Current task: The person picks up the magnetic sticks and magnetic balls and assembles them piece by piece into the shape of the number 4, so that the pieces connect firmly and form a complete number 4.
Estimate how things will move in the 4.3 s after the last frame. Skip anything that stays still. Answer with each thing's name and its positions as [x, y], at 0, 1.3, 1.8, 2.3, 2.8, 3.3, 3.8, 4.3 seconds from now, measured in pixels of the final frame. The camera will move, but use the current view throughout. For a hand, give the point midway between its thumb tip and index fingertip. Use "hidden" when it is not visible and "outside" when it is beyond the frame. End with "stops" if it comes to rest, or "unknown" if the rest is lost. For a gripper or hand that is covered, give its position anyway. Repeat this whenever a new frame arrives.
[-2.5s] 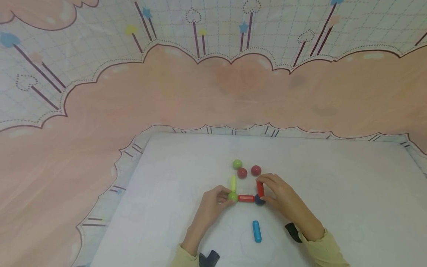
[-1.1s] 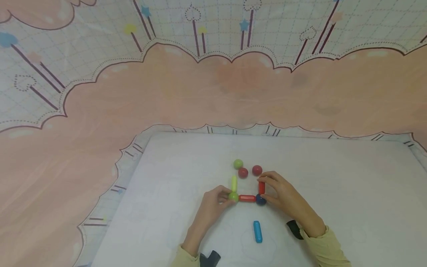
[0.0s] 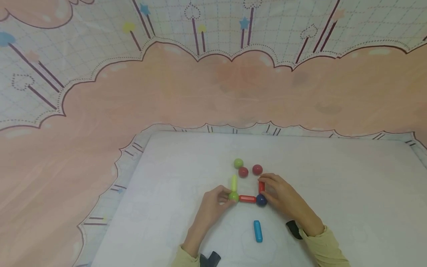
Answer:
right hand: [255, 188] [256, 188] [252, 185] [247, 177] [241, 174] [238, 173] stops

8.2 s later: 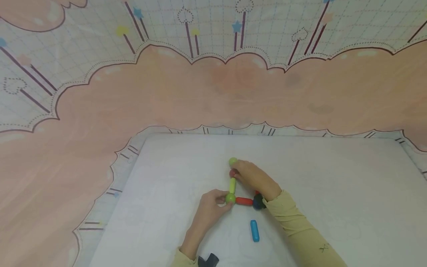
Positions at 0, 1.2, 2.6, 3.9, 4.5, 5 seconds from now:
left hand: [226, 198] [226, 199] [248, 200] [254, 203] stops
right hand: [228, 175] [239, 169] [245, 171] [248, 170] [249, 171] [249, 174]

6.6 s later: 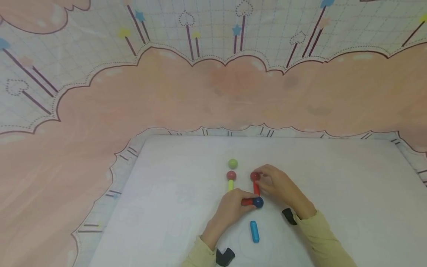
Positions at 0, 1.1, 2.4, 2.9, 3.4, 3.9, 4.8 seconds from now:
blue magnetic stick: [254, 231] [254, 231] [254, 231] [255, 231] [255, 230] [257, 225] [259, 219]
right hand: [250, 178] [253, 200] [250, 225] [249, 229] [250, 230] [252, 226] [254, 220]

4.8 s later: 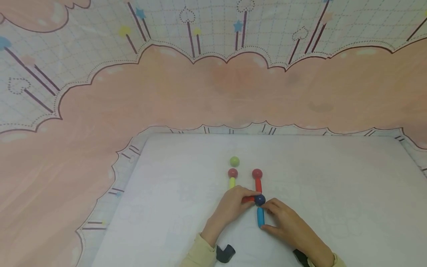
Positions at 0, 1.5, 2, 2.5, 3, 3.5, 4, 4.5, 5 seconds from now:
right hand: [256, 217] [257, 216] [258, 210] [258, 201] [256, 193] [251, 184] [248, 177] [243, 171] [238, 165]

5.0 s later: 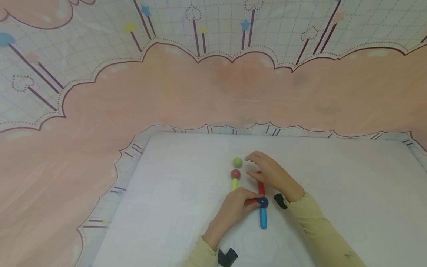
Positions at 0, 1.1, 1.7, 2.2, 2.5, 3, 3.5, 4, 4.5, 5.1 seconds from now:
green magnetic ball: [238, 162] [238, 163] [238, 164] [239, 163] [240, 163] [244, 163] [247, 164] [253, 167] [259, 171] [269, 177]
left hand: [258, 201] [257, 201] [257, 200] [257, 200] [257, 200] [256, 203] [256, 204] [256, 205] [259, 210] [260, 212]
right hand: [242, 167] [234, 162] [232, 165] [232, 165] [235, 164] [238, 164] [242, 166] [248, 168] [255, 172] [264, 179]

